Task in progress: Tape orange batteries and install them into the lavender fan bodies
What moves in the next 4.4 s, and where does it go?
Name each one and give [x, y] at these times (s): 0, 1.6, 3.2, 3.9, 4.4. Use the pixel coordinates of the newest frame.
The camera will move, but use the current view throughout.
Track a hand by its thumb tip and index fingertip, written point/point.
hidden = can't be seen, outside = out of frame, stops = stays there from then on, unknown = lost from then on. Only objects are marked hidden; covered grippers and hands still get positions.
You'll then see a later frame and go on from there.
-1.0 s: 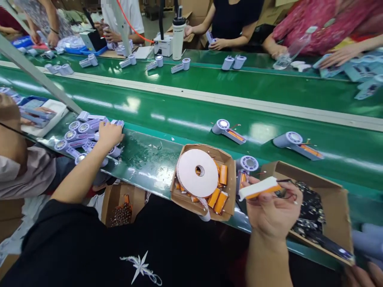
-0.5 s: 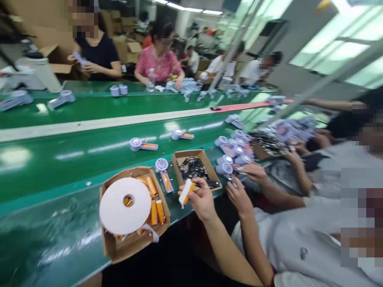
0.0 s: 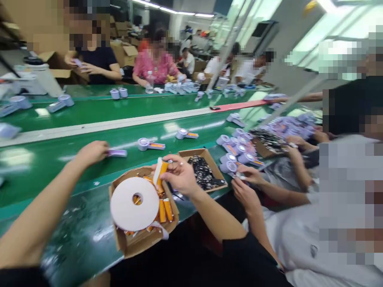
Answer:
white tape roll: [135, 203] [139, 204] [97, 240] [131, 222] [143, 221]
orange battery: [160, 174] [168, 148] stops
orange battery: hidden hidden [136, 222] [159, 213] [182, 161]
lavender fan body: [113, 151] [162, 146] stops
left hand: [115, 157]/[106, 159] [141, 237]/[147, 217] [90, 271]/[102, 249] [124, 257]/[136, 239] [147, 265]/[143, 227]

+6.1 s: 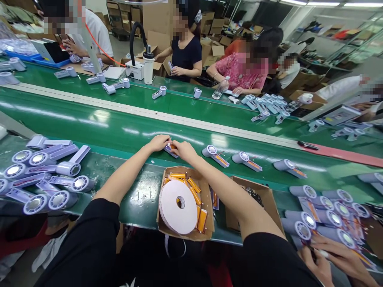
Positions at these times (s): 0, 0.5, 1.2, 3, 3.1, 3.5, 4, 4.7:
white tape roll: [179, 206] [179, 206] [174, 191] [179, 198] [183, 212] [183, 198] stops
orange battery: [172, 147] [180, 153] [199, 166] stops
orange battery: hidden hidden hidden [230, 230] [229, 232] [245, 245] [262, 259] hidden
lavender fan body: [168, 147] [171, 146] [191, 164] stops
lavender fan body: hidden hidden hidden [71, 182] [71, 182] [71, 182] [99, 157] [166, 149]
left hand: [169, 142]/[169, 144] [173, 142]/[172, 143] [168, 213]/[181, 198] [168, 225]/[182, 212] [179, 244]/[186, 224] [162, 205]/[165, 183] [105, 157]/[97, 156] [158, 150]/[162, 145]
right hand: [171, 151]/[170, 145] [170, 155]/[170, 150] [203, 260]/[191, 237] [210, 213]/[216, 199] [227, 217]/[231, 204] unknown

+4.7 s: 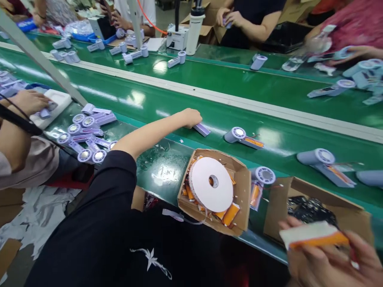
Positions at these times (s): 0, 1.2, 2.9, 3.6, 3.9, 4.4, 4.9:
white tape roll: [211, 183] [211, 183] [176, 167] [179, 175] [185, 177] [200, 175] [211, 205]
orange battery: hidden hidden hidden [301, 222] [254, 220] [279, 230] outside
lavender fan body: [199, 126] [206, 127] [280, 149] stops
left hand: [188, 129]/[193, 125] [208, 119]/[205, 122] [165, 189]/[181, 177] [161, 188]/[185, 187] [165, 188]/[192, 189] [179, 185]/[211, 197] [202, 234]/[217, 209]

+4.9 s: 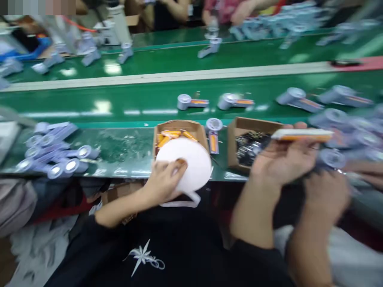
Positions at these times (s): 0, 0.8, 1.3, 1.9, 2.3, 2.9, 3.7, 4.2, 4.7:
white tape roll: [184, 164] [175, 149] [175, 149] [175, 149] [175, 149] [175, 149] [175, 149] [145, 133] [143, 139]
orange battery: [301, 136] [235, 160] [232, 164] [233, 160] [234, 156] [174, 104] [194, 107] stops
lavender fan body: hidden hidden [89, 159] [101, 128] [161, 110] [167, 107] [186, 102] stops
lavender fan body: [72, 165] [76, 165] [102, 155] stops
left hand: [184, 189]/[187, 164] [92, 166]/[78, 163] [92, 162]/[90, 163] [105, 136]/[109, 132] [158, 115]/[161, 114] [168, 104]/[167, 107] [178, 141]/[185, 127] [145, 156]/[148, 135] [139, 156]/[146, 144]
right hand: [280, 128]/[274, 119] [228, 161]/[244, 153] [231, 163]/[239, 159] unknown

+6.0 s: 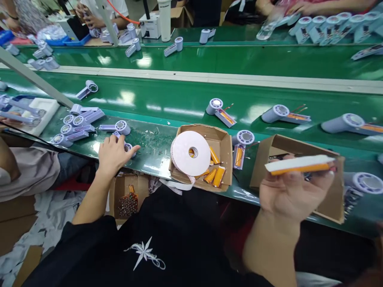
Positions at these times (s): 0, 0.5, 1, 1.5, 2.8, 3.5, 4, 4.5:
white tape roll: [191, 153] [191, 153] [191, 153] [191, 153] [162, 129] [173, 146] [179, 138] [200, 154]
orange battery: [299, 166] [280, 135] [201, 96] [196, 107] [229, 110] stops
orange battery: hidden hidden hidden hidden hidden [214, 148] [225, 150] [294, 138]
lavender fan body: [126, 148] [170, 110] [188, 107] [190, 107] [222, 104] stops
left hand: [140, 143]/[127, 138] [153, 124]/[165, 115] [188, 101]/[187, 103] [192, 99]/[192, 103] [161, 152]/[168, 137] [164, 162]/[180, 154] [166, 157]/[195, 150] [184, 177]/[197, 155]
right hand: [270, 167]/[316, 158] [251, 145]/[300, 128] [199, 101]/[198, 92] [193, 111]/[192, 107] [205, 151]/[196, 149] [206, 153]/[211, 142] [213, 159]/[208, 140] [272, 139]/[283, 118]

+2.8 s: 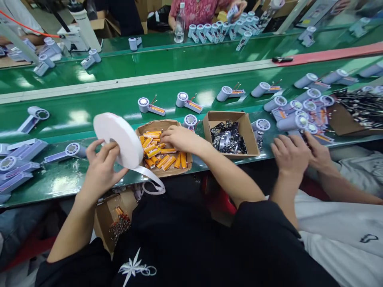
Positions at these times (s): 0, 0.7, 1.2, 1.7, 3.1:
white tape roll: [117, 140] [136, 152] [136, 143] [162, 151] [166, 155]
orange battery: hidden [166, 140] [171, 139] [210, 114] [139, 103]
lavender fan body: [68, 151] [68, 151] [68, 151] [68, 151] [132, 114]
left hand: [126, 162]/[124, 146] [132, 170]/[143, 156] [130, 164]/[150, 149] [155, 176]/[159, 152] [131, 110]/[131, 112]
right hand: [166, 147]/[159, 147] [161, 147]/[163, 137] [164, 150]/[158, 136] [199, 120]/[200, 103] [137, 109]/[132, 98]

